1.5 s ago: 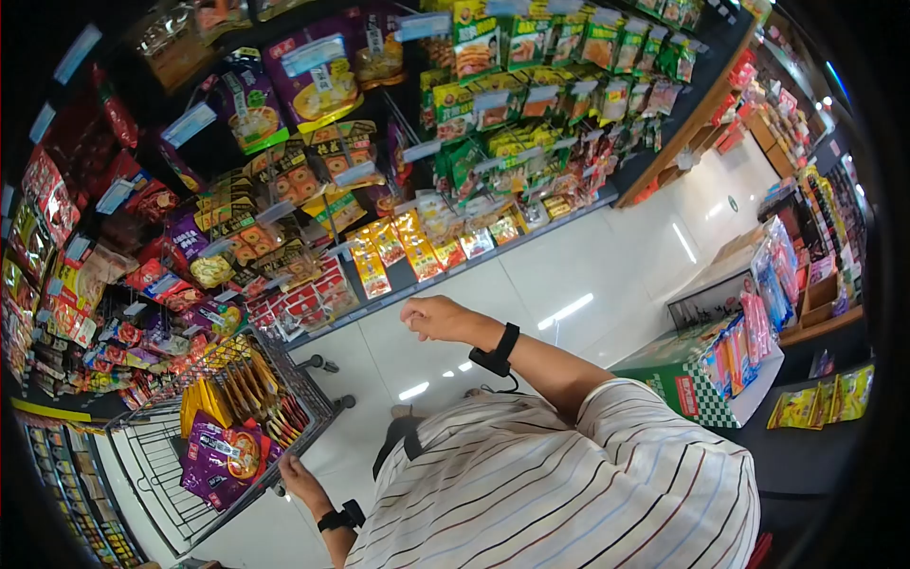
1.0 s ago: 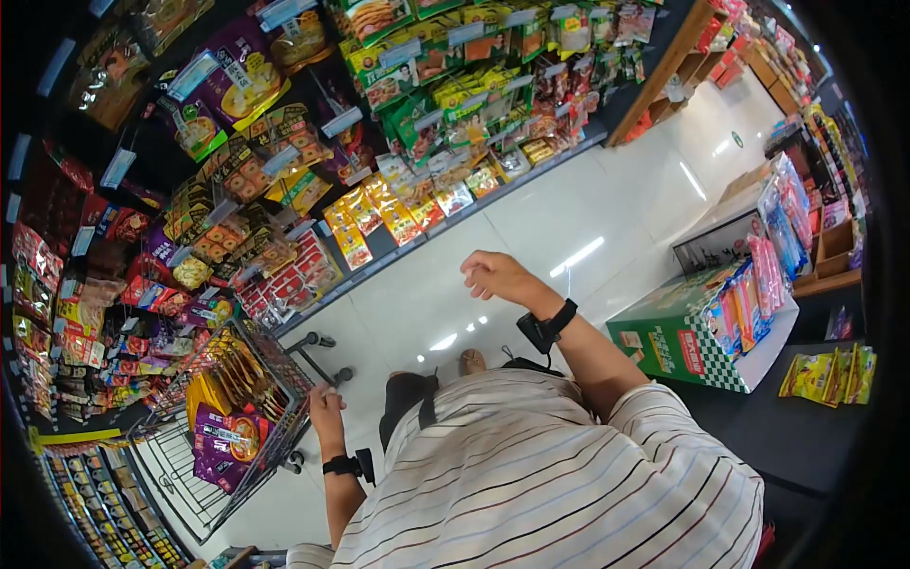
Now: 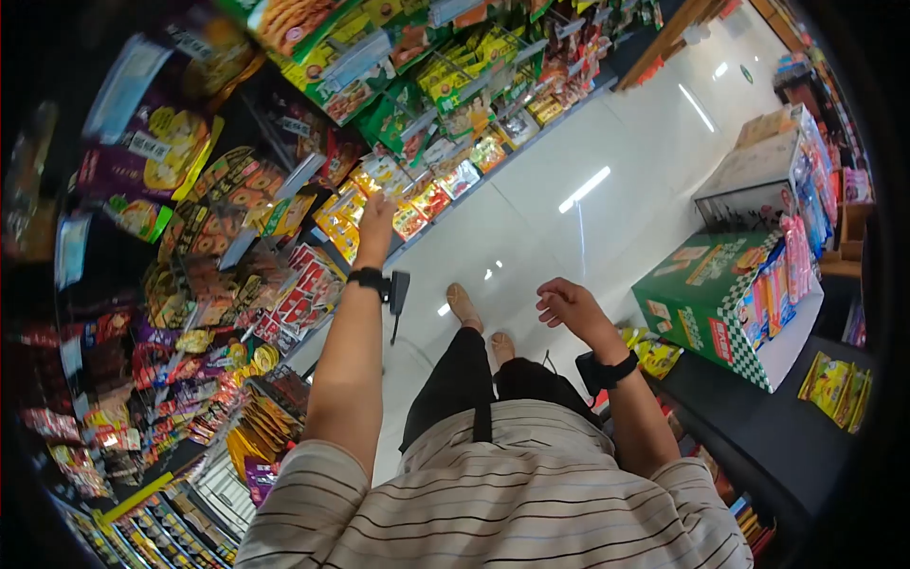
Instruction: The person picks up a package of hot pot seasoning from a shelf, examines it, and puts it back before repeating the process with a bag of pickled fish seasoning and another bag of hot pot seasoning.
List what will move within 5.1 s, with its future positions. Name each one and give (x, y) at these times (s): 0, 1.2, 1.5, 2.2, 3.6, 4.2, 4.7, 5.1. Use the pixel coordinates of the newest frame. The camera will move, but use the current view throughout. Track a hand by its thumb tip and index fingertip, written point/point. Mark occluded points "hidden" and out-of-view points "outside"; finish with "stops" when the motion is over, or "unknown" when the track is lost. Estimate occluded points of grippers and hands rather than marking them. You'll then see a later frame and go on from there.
left hand: (391, 200)/(383, 196) (374, 134)/(373, 138) (400, 195)/(395, 200) (423, 418)/(429, 419) (409, 473)/(415, 471) (402, 479)/(407, 477) (394, 463)/(400, 464) (383, 455)/(388, 456)
right hand: (547, 296)/(539, 295) (563, 286)/(553, 284) (564, 277)/(554, 275) (550, 265)/(538, 265) (383, 406)/(348, 367) (368, 440)/(339, 421) (390, 447)/(356, 424) (419, 434)/(394, 384)

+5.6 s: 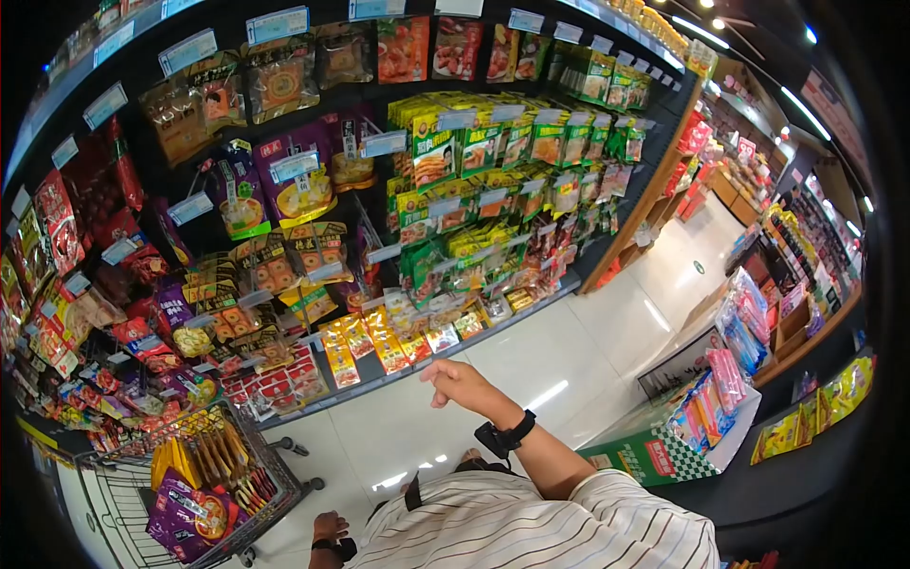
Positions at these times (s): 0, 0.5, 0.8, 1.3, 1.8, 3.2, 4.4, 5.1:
wire shopping cart: (189, 491) (189, 491) (189, 491) (189, 491) (189, 491) (194, 498) (228, 526) (241, 536)
left hand: (335, 514)/(337, 517) (335, 524)/(334, 527) (336, 523)/(337, 530) (338, 520)/(340, 525) (342, 516)/(343, 518) (287, 489)/(275, 492) (332, 515)/(317, 512) (340, 529)/(336, 526)
right hand: (435, 380)/(425, 383) (417, 386)/(412, 391) (411, 389)/(408, 396) (421, 391)/(419, 398) (436, 395)/(431, 401) (422, 423)/(420, 427) (356, 449)/(359, 452) (363, 455)/(366, 458)

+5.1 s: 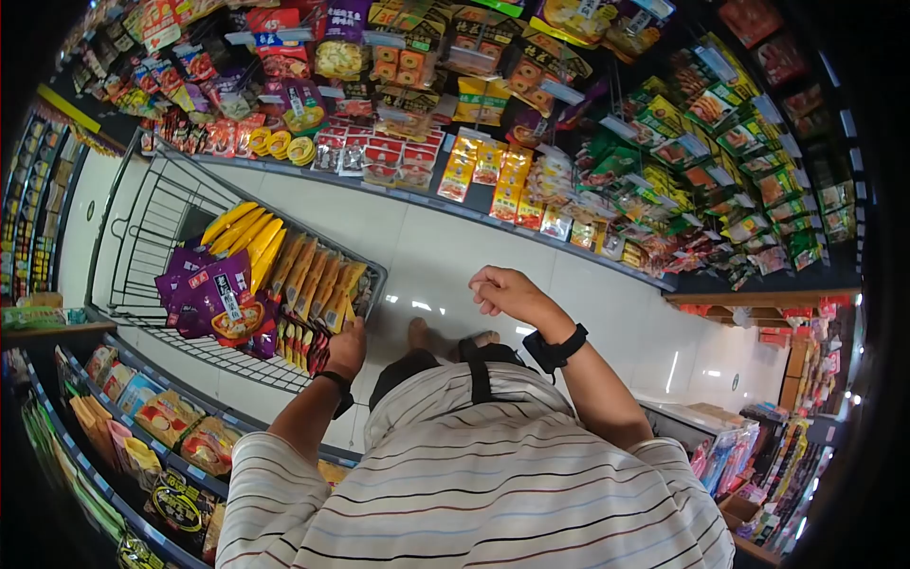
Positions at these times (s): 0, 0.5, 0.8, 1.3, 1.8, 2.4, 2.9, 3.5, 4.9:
wire shopping cart: (245, 277) (228, 285) (237, 295) (242, 306) stops
orange and gold hot pot seasoning pack: hidden hidden hidden (358, 327) (359, 322) (356, 323) (333, 343) (302, 288) (415, 227)
left hand: (360, 331)/(358, 326) (363, 349)/(363, 344) (364, 363)/(363, 354) (367, 363)/(353, 355) (351, 344)/(350, 345) (346, 345)/(343, 344) (304, 358)/(300, 353) (224, 296)/(232, 293) (392, 261)/(386, 215)
right hand: (477, 286)/(472, 290) (446, 287)/(443, 290) (428, 284)/(426, 287) (477, 249)/(473, 255) (495, 247)/(492, 252) (483, 250)/(479, 256) (442, 262)/(440, 265) (357, 270)/(336, 243) (476, 200)/(461, 199)

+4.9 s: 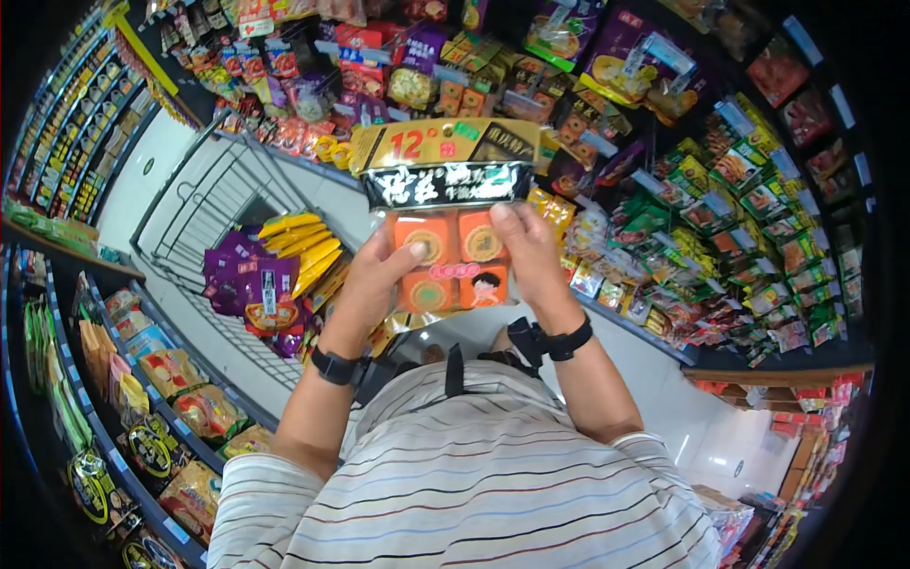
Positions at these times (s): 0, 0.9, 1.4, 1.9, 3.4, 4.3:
orange and gold hot pot seasoning pack: (445, 228) (517, 186) (577, 187) (574, 188) (543, 193) (653, 162)
left hand: (420, 245)/(423, 214) (479, 213)/(485, 189) (514, 229)/(521, 209) (510, 232)/(519, 210) (483, 231)/(490, 216) (609, 214)/(604, 179)
right hand: (495, 210)/(486, 212) (568, 225)/(545, 205) (619, 232)/(596, 206) (612, 239)/(595, 213) (586, 231)/(564, 219) (691, 237)/(669, 193)

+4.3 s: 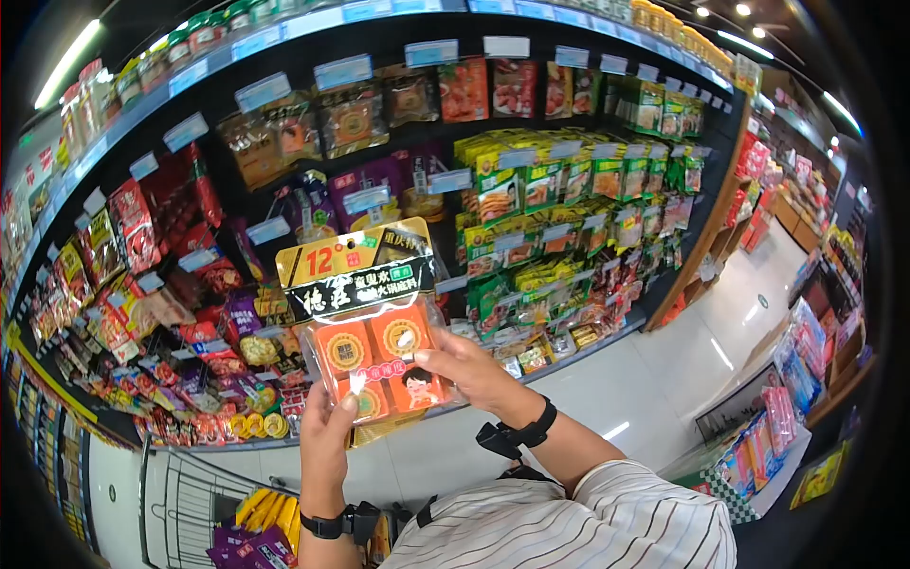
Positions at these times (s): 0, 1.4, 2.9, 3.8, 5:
orange and gold hot pot seasoning pack: (370, 327) (540, 204) (314, 233) (308, 238) (347, 333)
left hand: (352, 399)/(345, 373) (538, 253)/(514, 242) (294, 282)/(293, 267) (294, 283)/(296, 270) (343, 362)/(343, 358)
right hand: (419, 354)/(399, 332) (587, 237)/(550, 217) (340, 260)/(346, 239) (336, 259)/(345, 240) (369, 348)/(373, 334)

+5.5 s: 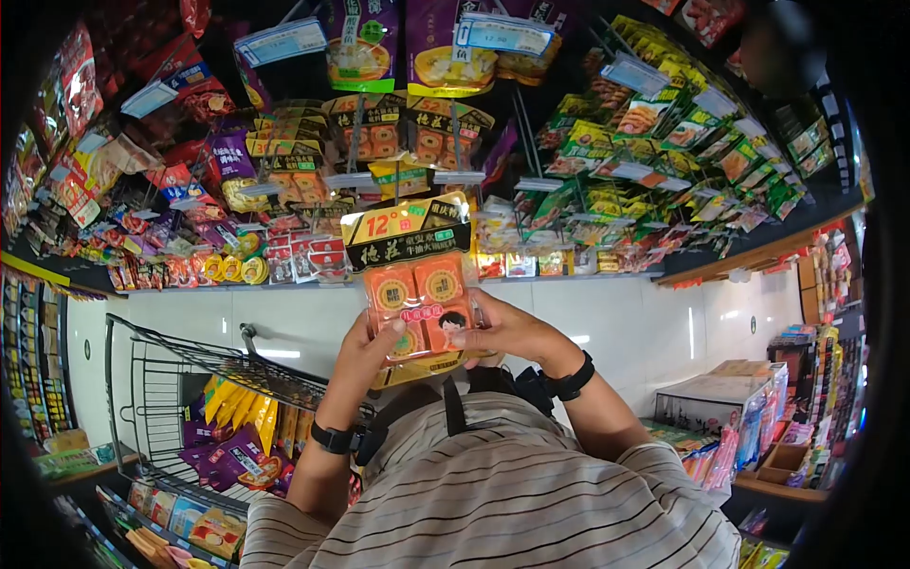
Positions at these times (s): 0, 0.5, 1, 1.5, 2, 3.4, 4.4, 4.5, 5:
orange and gold hot pot seasoning pack: (415, 286) (405, 291) (384, 304) (373, 324) (362, 324) (539, 445) (634, 488) (634, 469) (582, 328)
left hand: (401, 321)/(399, 306) (389, 328)/(389, 312) (376, 334)/(377, 324) (362, 351)/(364, 342) (358, 357)/(355, 343) (518, 489)/(501, 453) (594, 532)/(577, 486) (592, 516)/(573, 467) (530, 421)/(500, 326)
right hand: (454, 337)/(447, 303) (452, 353)/(439, 306) (435, 350)/(418, 306) (418, 362)/(405, 333) (406, 359)/(395, 330) (575, 454)/(556, 420) (657, 506)/(663, 450) (656, 491)/(662, 433) (631, 374)/(620, 274)

